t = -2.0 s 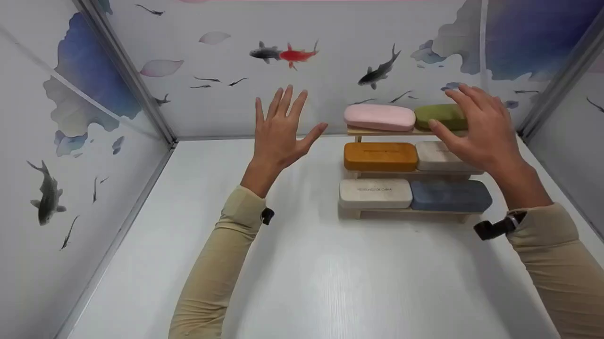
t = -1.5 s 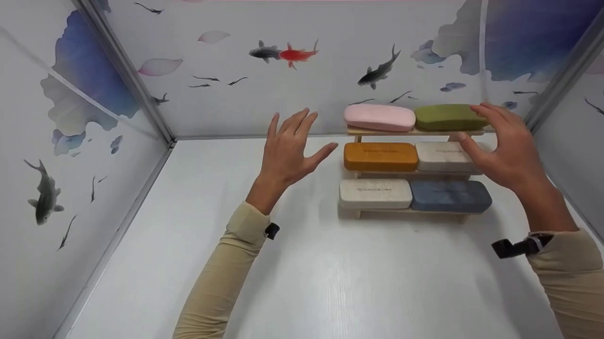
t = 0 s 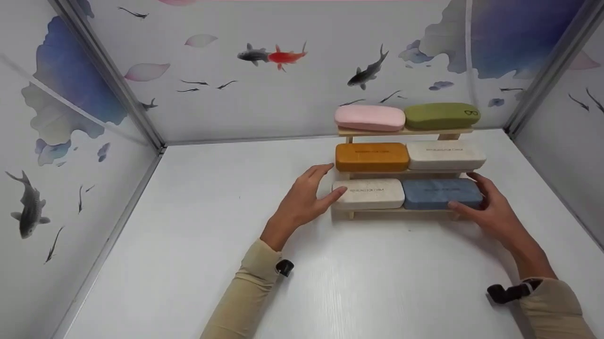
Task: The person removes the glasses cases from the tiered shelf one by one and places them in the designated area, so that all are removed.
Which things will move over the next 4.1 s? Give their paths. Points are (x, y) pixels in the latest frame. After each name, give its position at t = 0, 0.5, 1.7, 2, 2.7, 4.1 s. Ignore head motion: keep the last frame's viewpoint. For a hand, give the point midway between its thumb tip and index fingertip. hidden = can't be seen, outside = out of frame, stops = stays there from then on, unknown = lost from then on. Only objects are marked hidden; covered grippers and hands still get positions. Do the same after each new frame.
cream glasses case: (368, 194) (368, 193) (367, 193) (365, 192) (355, 189) (307, 188)
left hand: (343, 177) (348, 187) (347, 194) (345, 193) (336, 191) (289, 190)
right hand: (463, 187) (459, 197) stops

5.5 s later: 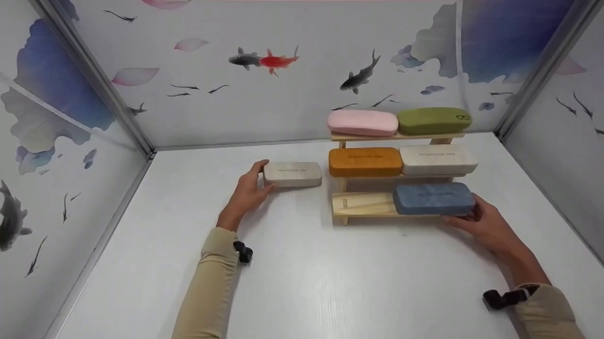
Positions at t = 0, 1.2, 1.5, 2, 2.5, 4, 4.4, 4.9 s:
left hand: (278, 174) (278, 167) (279, 168) (283, 166) (310, 154) (397, 199) (405, 199) (412, 198)

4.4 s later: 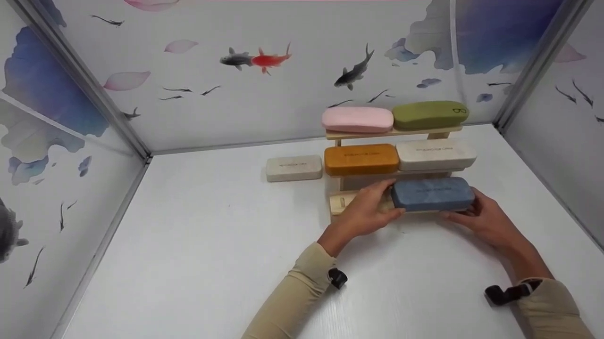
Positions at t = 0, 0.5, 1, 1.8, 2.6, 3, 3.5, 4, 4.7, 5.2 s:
blue glasses case: (433, 194) (433, 193) (433, 193) (427, 197) (415, 187) (404, 174) (366, 158) (330, 147) (277, 144) (253, 153)
left hand: (403, 196) (410, 195) (411, 194) (404, 196) (389, 185) (376, 175) (340, 163) (307, 155) (257, 154) (236, 162)

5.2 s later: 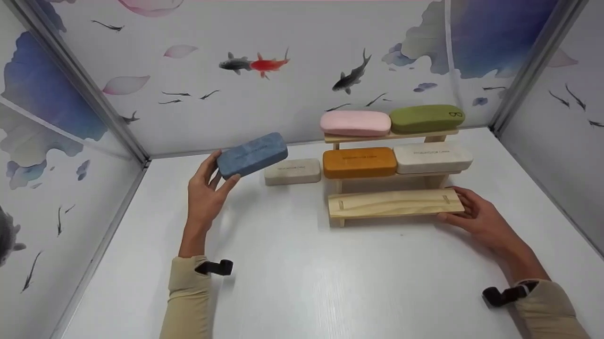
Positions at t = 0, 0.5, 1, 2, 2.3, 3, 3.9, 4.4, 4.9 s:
blue glasses case: (252, 156) (248, 162) (247, 166) (231, 178) (232, 178) (237, 174) stops
left hand: (235, 165) (233, 170) (232, 172) (217, 183) (216, 184) (220, 178) (221, 169) (255, 160) (292, 156)

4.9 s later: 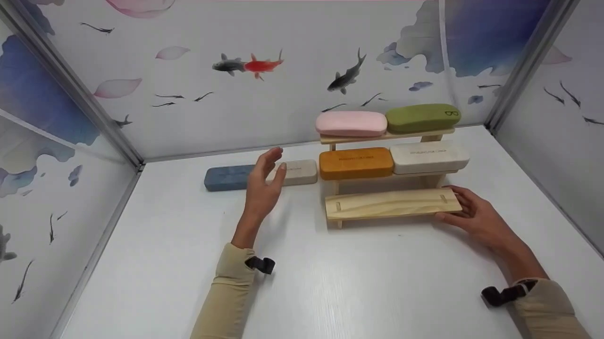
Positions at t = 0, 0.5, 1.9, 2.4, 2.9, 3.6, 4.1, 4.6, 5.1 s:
orange glasses case: (356, 163) (356, 163) (353, 163) (351, 165) (350, 167) (336, 166) (317, 170) (299, 165) (288, 165)
left hand: (288, 158) (316, 157) (330, 166) (329, 170) (326, 171) (313, 170) (294, 175) (278, 172) (268, 173)

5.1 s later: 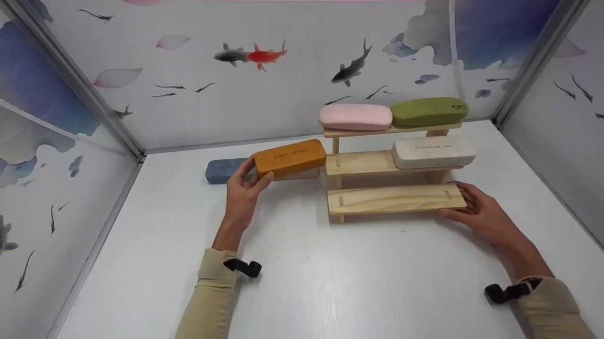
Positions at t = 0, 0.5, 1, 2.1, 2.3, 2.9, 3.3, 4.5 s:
orange glasses case: (291, 158) (288, 169) (294, 180) (292, 186) stops
left hand: (270, 166) (270, 172) (278, 179) (274, 189) stops

